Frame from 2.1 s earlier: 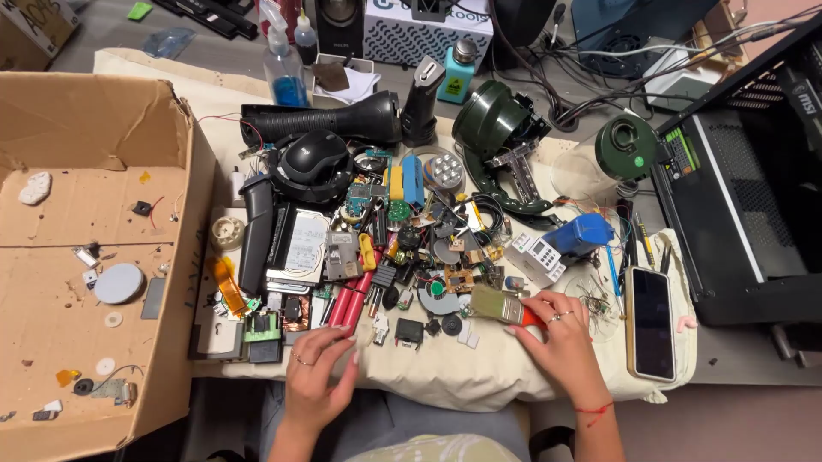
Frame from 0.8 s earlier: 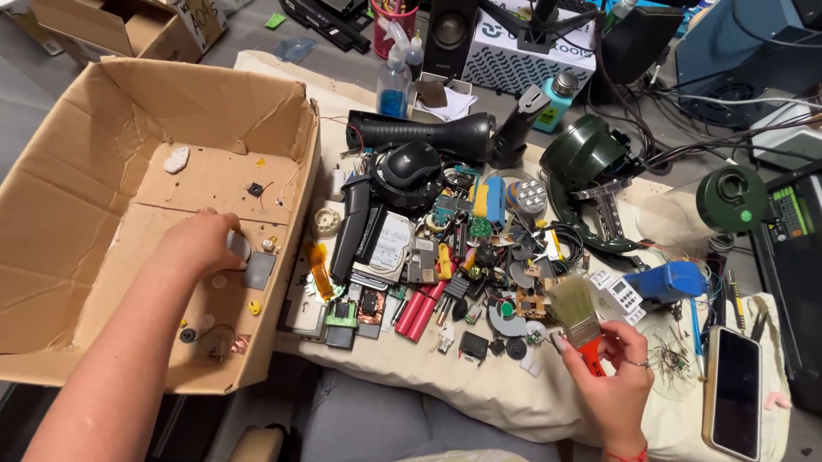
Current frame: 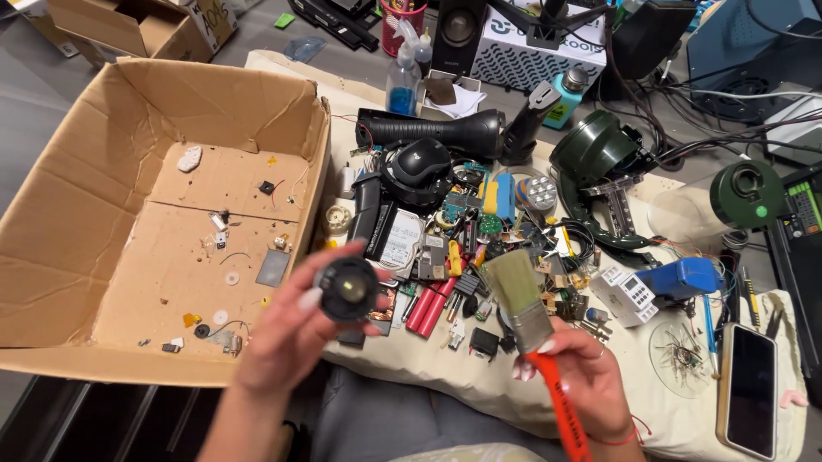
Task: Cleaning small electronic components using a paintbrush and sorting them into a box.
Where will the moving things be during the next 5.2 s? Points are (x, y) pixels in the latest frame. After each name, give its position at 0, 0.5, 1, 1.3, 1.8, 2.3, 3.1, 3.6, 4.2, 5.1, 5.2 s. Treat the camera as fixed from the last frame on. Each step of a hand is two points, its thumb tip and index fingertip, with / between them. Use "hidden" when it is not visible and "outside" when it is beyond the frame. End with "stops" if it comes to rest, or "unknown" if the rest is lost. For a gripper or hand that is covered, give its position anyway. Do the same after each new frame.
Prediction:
orange-handled paintbrush: (542, 355) (506, 339) (487, 355) (472, 332) (500, 317) (507, 335) (504, 319) (518, 323) (511, 322) (521, 312) (514, 310)
round gray disc with black underside: (347, 289) (398, 325) (366, 307) (370, 323) (384, 315) (385, 309) (395, 320) (399, 317) (392, 311) stops
left hand: (322, 300)/(358, 251) (389, 339)/(395, 292) (349, 313)/(373, 281) (364, 325)/(386, 288) (376, 330)/(382, 284) (370, 324)/(378, 279) (392, 335)/(397, 290) (396, 333)/(401, 286) (376, 318)/(396, 281) (388, 327)/(396, 284) (390, 331)/(399, 284)
right hand: (561, 383)/(544, 350) (481, 338)/(478, 298) (450, 353)/(435, 328) (440, 330)/(429, 307) (471, 311)/(456, 291) (489, 326)/(468, 322) (488, 309)/(468, 296) (489, 314)/(476, 292) (491, 318)/(480, 289) (509, 309)/(490, 289) (501, 307)/(485, 289)

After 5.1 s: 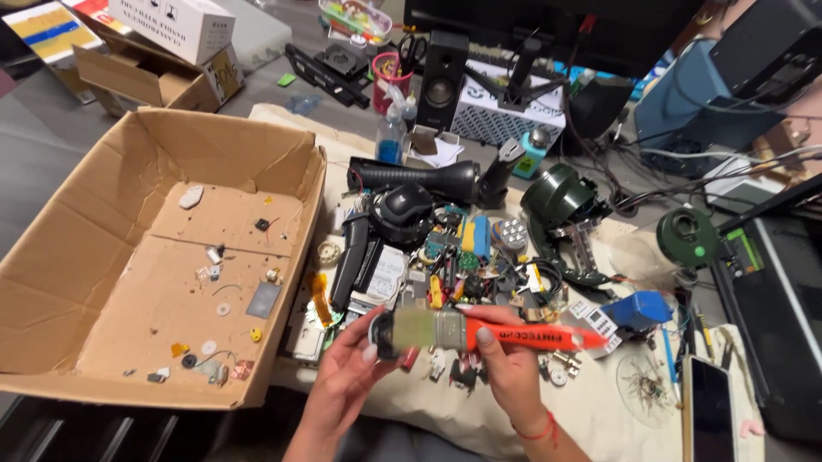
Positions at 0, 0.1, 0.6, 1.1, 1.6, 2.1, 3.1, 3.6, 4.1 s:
orange-handled paintbrush: (495, 334) (489, 333) (473, 348) (484, 331) (499, 336) (494, 341) (495, 357) (489, 360) (498, 354)
round gray disc with black underside: (381, 334) (383, 334) (379, 327) (393, 342) (394, 340) (395, 343) (400, 343) (400, 340) (402, 352)
left hand: (375, 349)/(383, 311) (377, 352)/(385, 311) (378, 351)/(374, 306) (386, 357)/(392, 318) (387, 352)/(398, 316) (389, 352)/(397, 316) (389, 347)/(404, 324) (396, 350)/(407, 321) (400, 357)/(416, 332)
right hand: (483, 330)/(467, 314) (477, 329)/(463, 314) (479, 336)/(450, 337) (476, 328)/(459, 312) (479, 334)/(466, 314) (478, 337)/(461, 328) (481, 354)/(462, 341) (479, 354)/(460, 346) (490, 350)/(469, 336)

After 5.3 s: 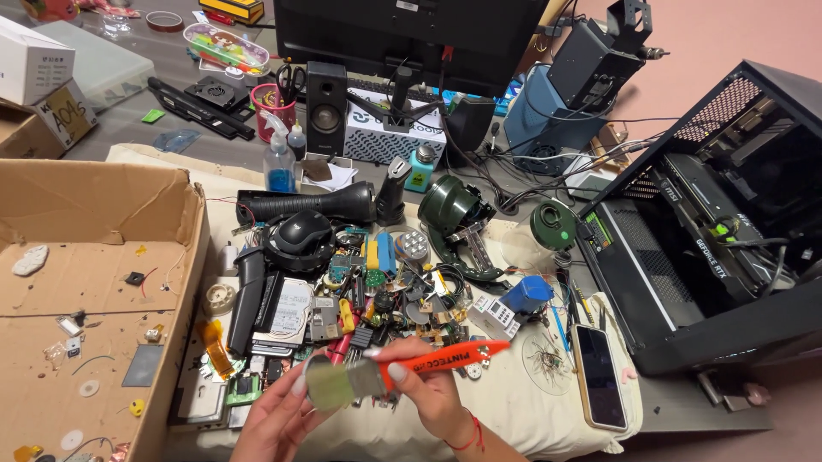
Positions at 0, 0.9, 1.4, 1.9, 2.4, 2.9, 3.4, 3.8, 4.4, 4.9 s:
orange-handled paintbrush: (405, 370) (410, 359) (410, 350) (414, 347) (416, 333) (407, 346) (403, 347) (408, 347) (391, 364) (400, 351)
round gray disc with black underside: (315, 379) (321, 379) (315, 373) (316, 376) (321, 364) (312, 364) (299, 370) (313, 375) (304, 372) (305, 369)
left hand: (304, 383)/(319, 356) (312, 384)/(317, 352) (309, 383)/(317, 348) (309, 384)/(318, 350) (324, 386)/(314, 344) (330, 384)/(297, 332) (313, 391)/(292, 347) (309, 385)/(317, 351) (284, 366)/(317, 345) (297, 375)/(304, 343)
right hand: (398, 367)/(378, 358) (399, 356)/(386, 341) (398, 349)/(383, 333) (397, 345)/(383, 328) (409, 329)/(395, 317) (393, 343)/(381, 330) (393, 341)/(376, 340) (394, 347)/(380, 331) (371, 368)/(356, 350) (385, 344)/(371, 334)

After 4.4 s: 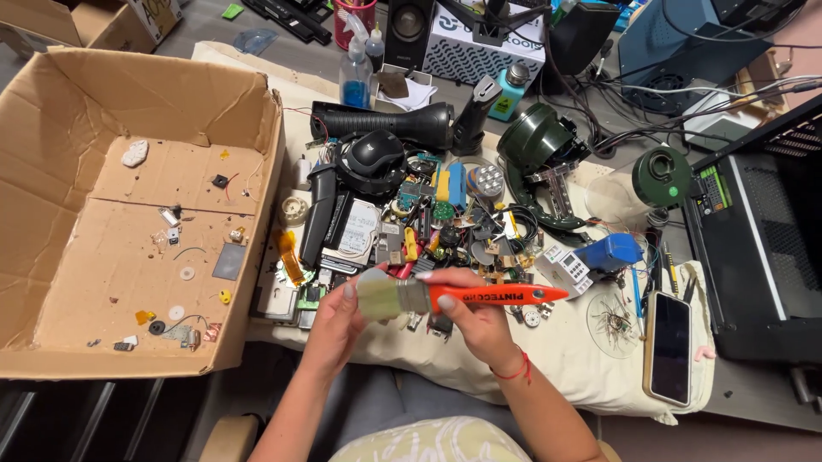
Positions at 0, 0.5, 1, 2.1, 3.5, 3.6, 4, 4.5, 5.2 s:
orange-handled paintbrush: (457, 296) (468, 286) (460, 291) (497, 280) (430, 260) (418, 254) (413, 256) (445, 267) (511, 292)
round gray disc with black underside: (370, 289) (370, 285) (373, 279) (373, 271) (363, 227) stops
small silver cylindrical component: (169, 217) (169, 217) (169, 217) (169, 217) (169, 217) (163, 209) (182, 204) (218, 196) hidden
left hand: (352, 280)/(383, 264) (363, 290)/(370, 260) (364, 287)/(376, 259) (391, 289)/(361, 257) (140, 220)/(155, 218) (153, 218)/(142, 221) (153, 225)/(148, 221) (219, 213)/(224, 191) (432, 271)/(434, 244)
right hand: (437, 297)/(423, 277) (453, 276)/(440, 263) (450, 289)/(432, 279) (493, 273)/(483, 256) (436, 256)/(437, 247) (423, 251)/(424, 242) (416, 253)/(421, 243) (448, 269)/(436, 246) (486, 286)/(485, 266)

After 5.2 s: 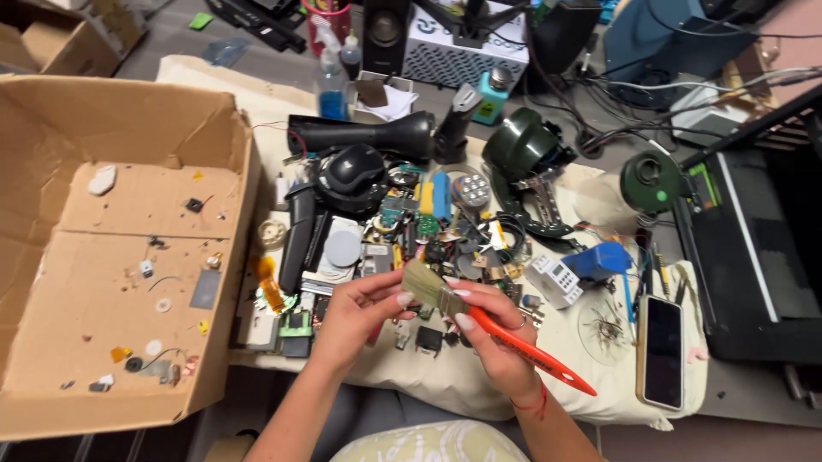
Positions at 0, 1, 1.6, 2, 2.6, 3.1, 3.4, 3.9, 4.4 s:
orange-handled paintbrush: (488, 325) (540, 319) (555, 322) (513, 344) (514, 337) (519, 328) (508, 336) (530, 298) (577, 322)
small silver cylindrical component: hidden (437, 283) (445, 289) hidden hidden hidden hidden (424, 296) (426, 306)
left hand: (409, 299)/(412, 269) (433, 295)/(433, 264) (445, 302)/(438, 272) (439, 302)/(429, 286) (422, 294)/(427, 285) (430, 311)/(436, 302) (415, 295)/(422, 291) (421, 304)/(421, 296) (416, 313)/(419, 304)
right hand: (463, 318)/(460, 298) (513, 301)/(512, 284) (532, 297)/(536, 283) (492, 338)/(487, 320) (488, 331)/(485, 313) (497, 313)/(499, 298) (479, 326)/(476, 310) (514, 289)/(512, 272) (566, 310)/(565, 294)

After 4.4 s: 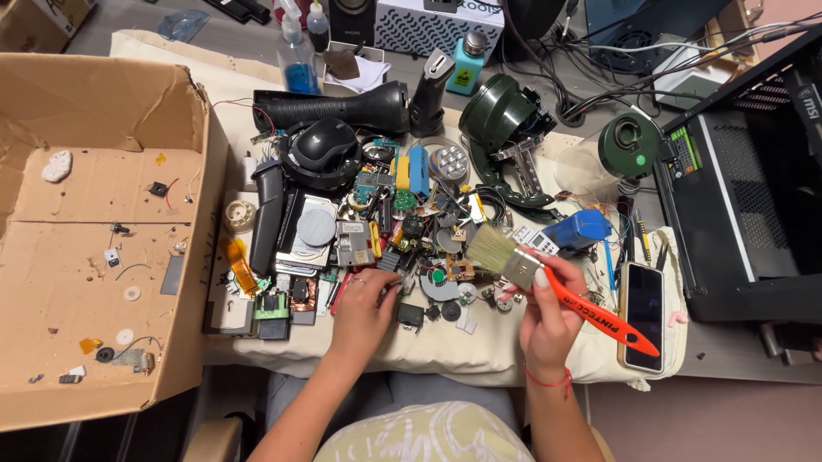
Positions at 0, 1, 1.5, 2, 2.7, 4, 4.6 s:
orange-handled paintbrush: (555, 287) (526, 305) (514, 306) stops
left hand: (397, 288)/(399, 279) (380, 304)/(389, 295) (376, 306)/(384, 302) (375, 306)/(383, 301) (378, 307)/(384, 307) (378, 308)/(384, 309) (150, 214)/(164, 204)
right hand: (543, 276)/(543, 260) (512, 292)/(510, 283) (501, 295)/(497, 288) (499, 294)/(495, 285) (500, 295)/(498, 288) (501, 296)/(497, 289) (496, 301)/(495, 291)

